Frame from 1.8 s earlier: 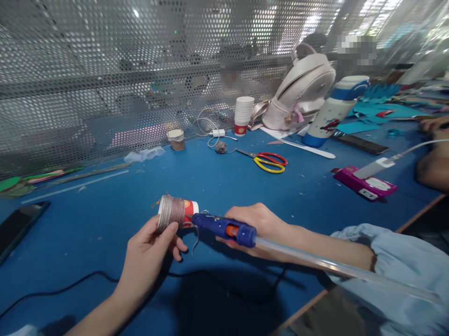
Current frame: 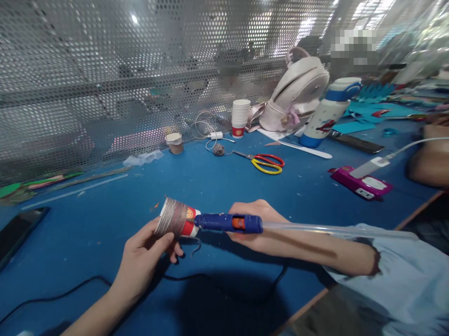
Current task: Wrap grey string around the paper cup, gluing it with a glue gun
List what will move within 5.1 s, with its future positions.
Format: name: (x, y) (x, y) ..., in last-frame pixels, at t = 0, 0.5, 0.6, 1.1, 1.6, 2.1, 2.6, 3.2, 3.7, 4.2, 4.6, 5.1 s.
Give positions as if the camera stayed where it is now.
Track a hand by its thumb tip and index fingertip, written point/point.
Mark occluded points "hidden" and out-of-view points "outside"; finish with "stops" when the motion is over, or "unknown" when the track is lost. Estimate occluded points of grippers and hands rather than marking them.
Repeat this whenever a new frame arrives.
red paper cup wrapped in string: (179, 219) (179, 220) (179, 220) (179, 217) (176, 214) (176, 215) (179, 221) (183, 226) (186, 230) (187, 230) stops
blue hot glue gun: (229, 223) (231, 218) (230, 222) (225, 242) (225, 185) (225, 191) stops
grey string: (173, 217) (173, 219) (173, 219) (173, 216) (169, 213) (168, 215) (173, 220) (180, 225) (182, 229) stops
left hand: (174, 230)/(177, 228) (174, 232)/(177, 232) (174, 232)/(177, 231) (177, 228)/(177, 225) (177, 221)/(174, 218) (177, 222)/(175, 217) (180, 230)/(177, 225) (186, 236)/(183, 234) (189, 236)/(187, 236) (188, 237)/(188, 237) (187, 240)/(187, 240) (190, 241)/(190, 242)
right hand: (230, 231)/(233, 231) (230, 226)/(236, 227) (229, 230)/(235, 231) (228, 244)/(227, 241) (220, 194)/(222, 198) (239, 206)/(250, 210) (194, 229)/(200, 228) (203, 236)/(201, 240) (197, 232)/(194, 231) (199, 227)/(199, 232) (201, 224)/(200, 228) (202, 222)/(201, 228)

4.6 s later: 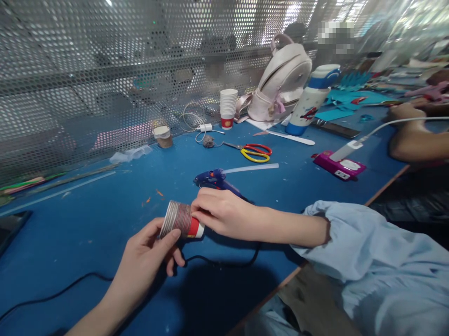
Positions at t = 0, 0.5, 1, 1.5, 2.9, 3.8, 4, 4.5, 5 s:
red paper cup wrapped in string: (182, 221) (183, 221) (185, 221) (185, 220) (182, 219) (184, 220) (178, 212) (170, 208) (172, 206)
grey string: (177, 219) (179, 219) (182, 220) (181, 218) (179, 218) (180, 219) (172, 211) (163, 207) (164, 206)
left hand: (181, 230)/(181, 230) (184, 230)/(184, 231) (184, 233)/(185, 236) (180, 232)/(182, 234) (185, 229)/(181, 239) (187, 231)/(185, 237) (179, 224)/(178, 227) (170, 215)/(171, 214) (171, 213)/(171, 215)
right hand: (193, 213)/(193, 217) (194, 211)/(194, 217) (199, 212)/(198, 218) (198, 214)/(200, 218) (195, 228)/(198, 232) (196, 217)/(200, 222) (194, 229)/(195, 235) (219, 218)/(223, 220) (212, 186)/(211, 185)

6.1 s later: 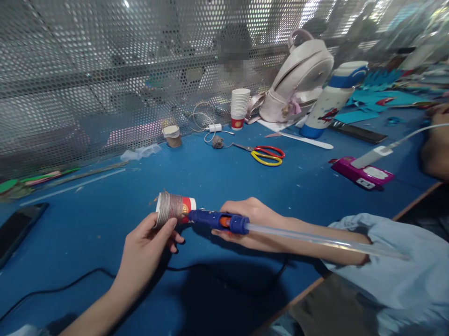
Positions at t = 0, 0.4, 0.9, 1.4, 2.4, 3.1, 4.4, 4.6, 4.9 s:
red paper cup wrapped in string: (176, 209) (176, 209) (177, 210) (178, 210) (179, 213) (178, 210) (180, 224) (183, 228) (185, 231)
blue hot glue gun: (220, 221) (220, 224) (221, 221) (224, 219) (229, 204) (226, 214) (227, 181) stops
grey string: (170, 208) (171, 208) (171, 209) (172, 209) (173, 211) (172, 209) (176, 223) (179, 226) (181, 228)
left hand: (178, 219)/(176, 223) (177, 218)/(176, 223) (177, 218)/(176, 223) (177, 222)/(177, 225) (175, 225)/(176, 225) (176, 219)/(175, 221) (185, 228)/(181, 233) (187, 231)/(185, 237) (190, 233)/(186, 238)
right hand: (214, 232)/(222, 227) (218, 234)/(221, 228) (218, 234)/(223, 228) (226, 225)/(228, 227) (225, 215)/(236, 216) (224, 224)/(230, 223) (191, 233)/(200, 233) (192, 230)/(200, 230) (196, 227)/(201, 229)

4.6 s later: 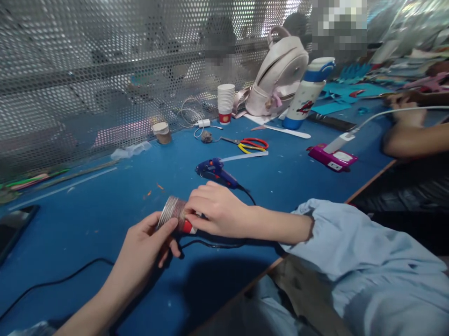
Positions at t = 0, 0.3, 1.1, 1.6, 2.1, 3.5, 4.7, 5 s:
left hand: (181, 216)/(179, 224) (183, 218)/(181, 224) (185, 220)/(182, 229) (186, 222)/(182, 231) (185, 223)/(181, 231) (174, 221)/(176, 225) (171, 214)/(172, 215) (176, 219)/(175, 221)
right hand: (185, 215)/(193, 216) (188, 212)/(194, 215) (192, 211)/(199, 214) (191, 212)/(198, 213) (193, 210)/(200, 211) (197, 216)/(187, 187) (186, 216)/(180, 208) (185, 217)/(185, 216)

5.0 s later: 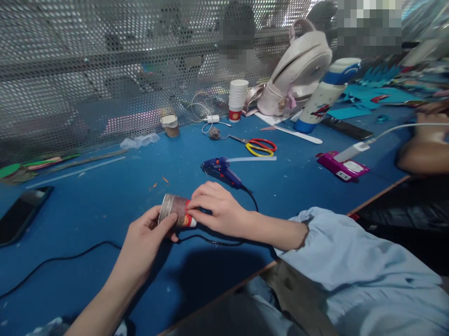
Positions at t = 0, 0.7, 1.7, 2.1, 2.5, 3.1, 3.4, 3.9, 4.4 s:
left hand: (179, 213)/(179, 214) (181, 217)/(181, 220) (178, 214)/(176, 208) (179, 212)/(178, 205) (182, 214)/(180, 209) (185, 219)/(185, 217) (183, 222)/(183, 222) (185, 219)/(180, 213) (181, 213)/(176, 207)
right hand: (188, 212)/(189, 211) (191, 211)/(192, 211) (196, 221)/(197, 215) (204, 204)/(202, 204) (190, 211)/(196, 209) (191, 210)/(197, 209) (193, 208)/(197, 211) (201, 207)/(195, 202) (192, 228)/(196, 225)

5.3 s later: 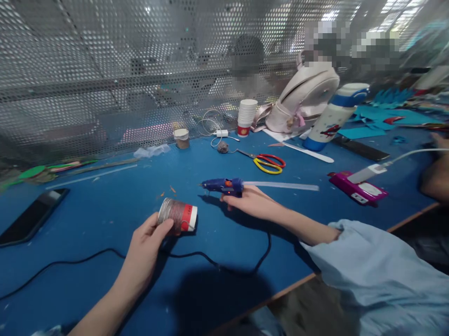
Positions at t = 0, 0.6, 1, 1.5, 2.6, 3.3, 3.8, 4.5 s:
blue hot glue gun: (224, 187) (222, 223) (221, 227) (224, 228) (228, 218) (232, 216) (232, 215) (228, 189)
left hand: (172, 217)/(178, 218) (175, 218)/(177, 219) (177, 219)/(178, 220) (176, 221)/(177, 224) (173, 227)/(175, 232) (171, 228)/(174, 229) (170, 229)/(173, 229) (173, 227)/(174, 220)
right hand: (224, 198)/(226, 206) (216, 234)/(222, 231) (219, 239)/(221, 234) (221, 240)/(221, 236) (222, 230)/(230, 229) (223, 228)/(236, 230) (224, 227)/(236, 229) (223, 193)/(229, 198)

